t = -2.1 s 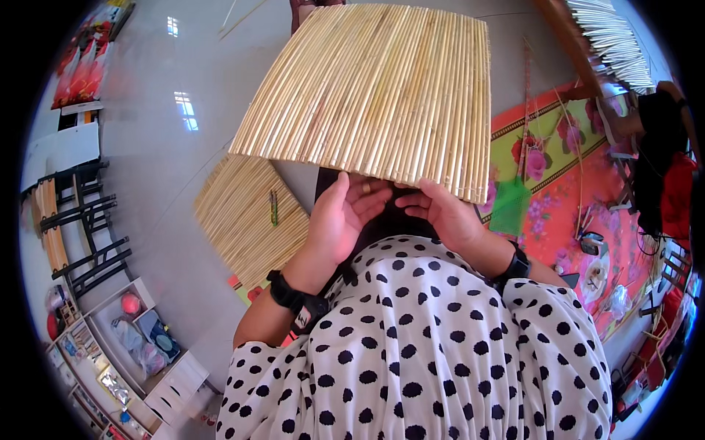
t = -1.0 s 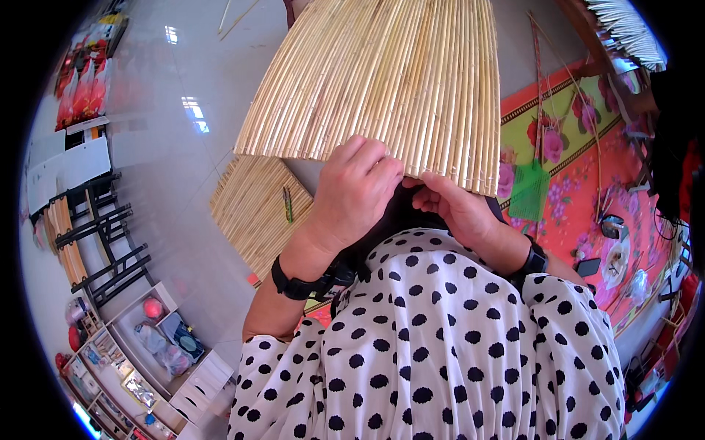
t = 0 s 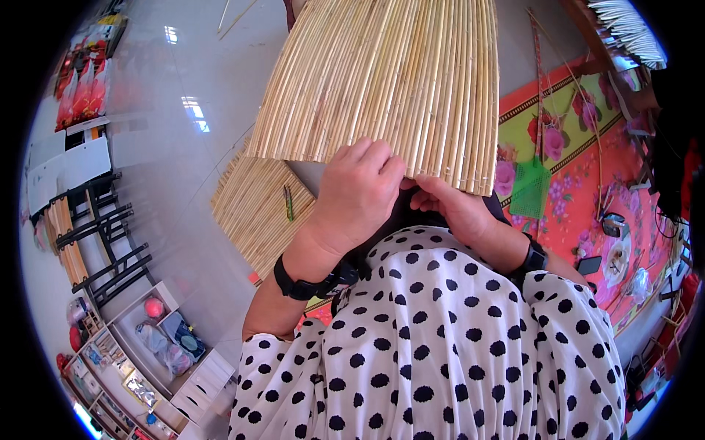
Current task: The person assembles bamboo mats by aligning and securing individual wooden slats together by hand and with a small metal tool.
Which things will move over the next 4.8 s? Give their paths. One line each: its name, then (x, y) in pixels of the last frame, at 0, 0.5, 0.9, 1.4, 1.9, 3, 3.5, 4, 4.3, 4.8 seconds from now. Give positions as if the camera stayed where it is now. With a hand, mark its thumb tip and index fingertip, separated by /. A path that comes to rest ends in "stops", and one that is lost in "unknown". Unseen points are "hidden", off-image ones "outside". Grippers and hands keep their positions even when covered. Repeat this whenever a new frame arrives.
square bamboo slat mat with trimmed edges: (386, 79) (391, 83) (379, 82) (374, 84) (370, 86) (358, 78) (356, 100) stops
small green-handled metal thread snips: (289, 202) (289, 202) (289, 202) (289, 202) (287, 196) (298, 221) (365, 215) (374, 205) stops
left hand: (394, 178)/(393, 173) (396, 181)/(391, 181) (373, 221)/(354, 222) (290, 205)/(278, 197) (298, 202)/(288, 202) (329, 205)/(307, 185) (363, 213)/(370, 189) (364, 202)/(373, 183) (365, 207)/(376, 183) (360, 199)/(374, 182)
right hand: (421, 176)/(412, 174) (424, 178)/(414, 177) (434, 170)/(416, 171) (455, 168)/(437, 169) (451, 180)/(433, 181) (460, 169)/(436, 158) (441, 179)/(419, 168) (439, 178)/(410, 172) stops

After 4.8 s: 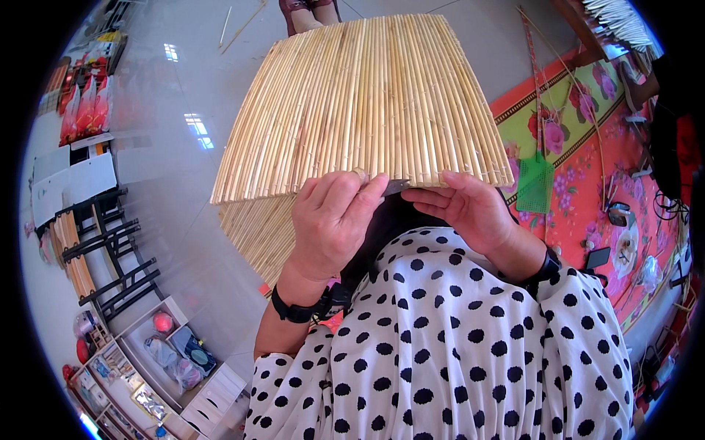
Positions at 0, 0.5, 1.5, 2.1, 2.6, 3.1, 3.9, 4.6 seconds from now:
square bamboo slat mat with trimmed edges: (360, 102) (360, 101) (361, 101) (361, 101) (357, 101) (362, 99) (386, 94) (385, 96)
small green-handled metal thread snips: (391, 187) (396, 187) (399, 186) (397, 193) (404, 211) (405, 220) (418, 201) (427, 188)
left hand: (371, 196)/(384, 178) (375, 203)/(388, 177) (377, 199)/(393, 177) (375, 199)/(387, 183) (409, 208)/(416, 180) (393, 195)/(404, 179) (415, 194)/(433, 163) (432, 196)/(439, 161)

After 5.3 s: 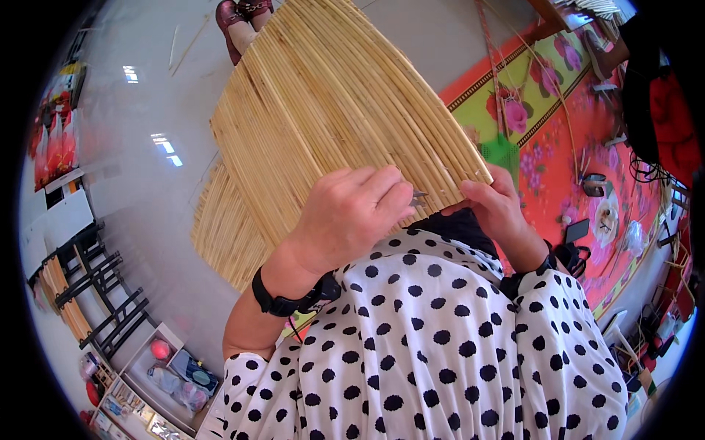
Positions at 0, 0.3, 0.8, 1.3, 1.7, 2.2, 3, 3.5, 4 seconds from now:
small green-handled metal thread snips: (415, 198) (431, 185) (435, 182) (428, 182) (432, 181) (437, 177) (430, 176) (429, 173) (433, 178)
left hand: (402, 212)/(400, 194) (413, 192)/(409, 182) (416, 185)/(413, 176) (414, 188)/(410, 179) (417, 185)/(414, 177) (420, 177)/(414, 165) (421, 182)/(415, 170) (420, 178)/(410, 168) (426, 176)/(419, 164)

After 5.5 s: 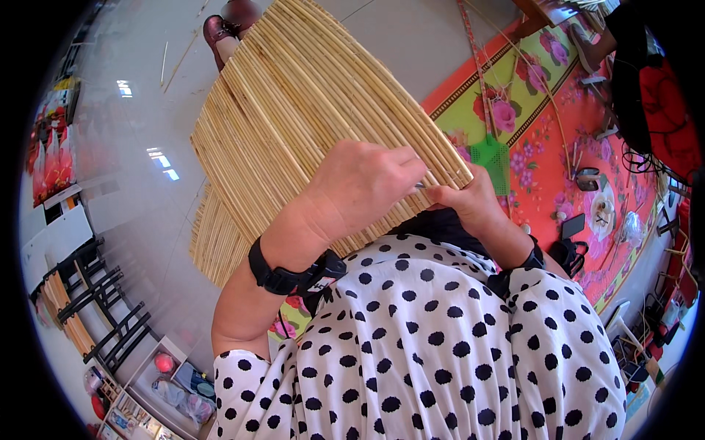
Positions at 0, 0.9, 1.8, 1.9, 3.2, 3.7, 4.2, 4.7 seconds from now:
small green-handled metal thread snips: (418, 185) (421, 183) (392, 183) (394, 184) hidden (416, 186) hidden hidden
left hand: (409, 190)/(400, 177) (410, 186)/(400, 174) (386, 191)/(390, 179) (384, 192)/(388, 181) (408, 194)/(402, 194) (398, 187)/(396, 183) (404, 192)/(402, 187) (413, 180)/(406, 179)
right hand: (430, 187)/(427, 167) (430, 187)/(425, 167) (410, 188)/(410, 174) (412, 189)/(412, 175) (432, 190)/(427, 170) stops

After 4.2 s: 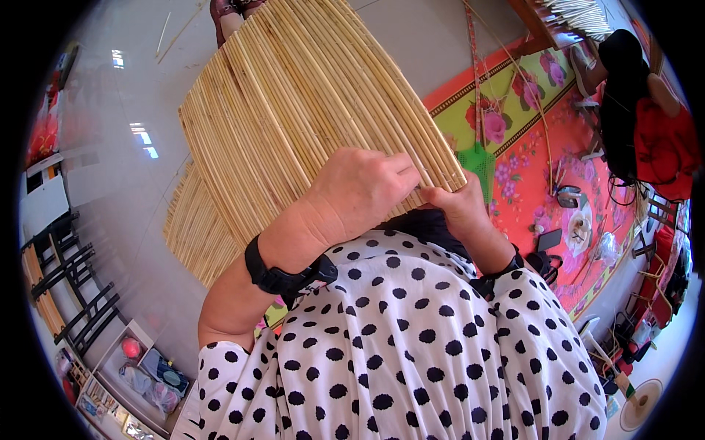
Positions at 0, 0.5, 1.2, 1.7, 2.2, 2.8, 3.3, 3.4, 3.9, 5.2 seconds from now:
small green-handled metal thread snips: hidden hidden (407, 179) (412, 183) (407, 169) (412, 183) (394, 168) (399, 183) (239, 117) (407, 187)
left hand: (399, 186)/(399, 182) (409, 175)/(402, 174) (397, 179)/(392, 168) (404, 181)/(396, 171) (396, 168)/(391, 159) (403, 179)/(395, 172) (397, 189)/(403, 164) (405, 194)/(413, 174) (253, 109)/(247, 108) (399, 186)/(389, 182)
right hand: (425, 187)/(421, 171) (423, 188)/(422, 166) (423, 185)/(421, 165) (423, 187)/(421, 165) (425, 185)/(421, 164) (425, 188)/(421, 166) (423, 187)/(419, 167) (424, 188)/(419, 168) (423, 187)/(417, 166) (437, 170)/(419, 159)

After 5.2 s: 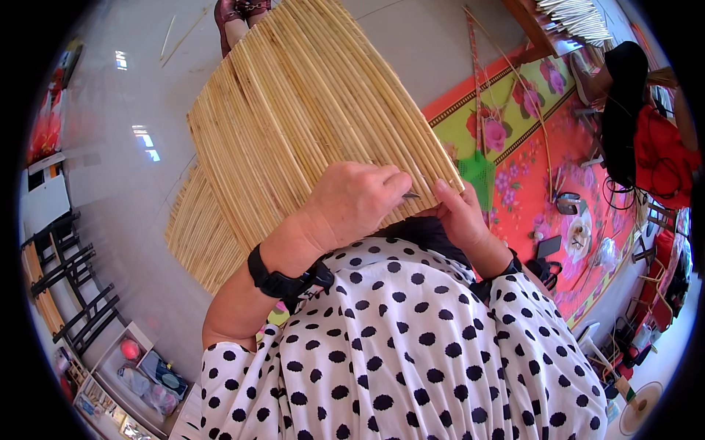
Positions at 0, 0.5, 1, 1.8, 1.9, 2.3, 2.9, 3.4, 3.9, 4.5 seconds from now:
small green-handled metal thread snips: (408, 196) (400, 190) (401, 172) (403, 172) (405, 175) (405, 197) (429, 192) (425, 181) (423, 177) (432, 185)
left hand: (400, 195)/(390, 192) (413, 206)/(405, 178) (415, 192)/(403, 171) (410, 189)/(401, 161) (411, 191)/(407, 165) (402, 196)/(443, 180) (430, 192)/(440, 180) (429, 177)/(429, 162) (438, 189)/(430, 164) (421, 191)/(417, 181)
right hand: (437, 180)/(419, 168) (444, 185)/(420, 168) (446, 182)/(421, 170) (421, 201)/(415, 182) (425, 202)/(418, 182) (432, 204)/(425, 168) (424, 210)/(420, 177) (423, 207)/(418, 173) stops

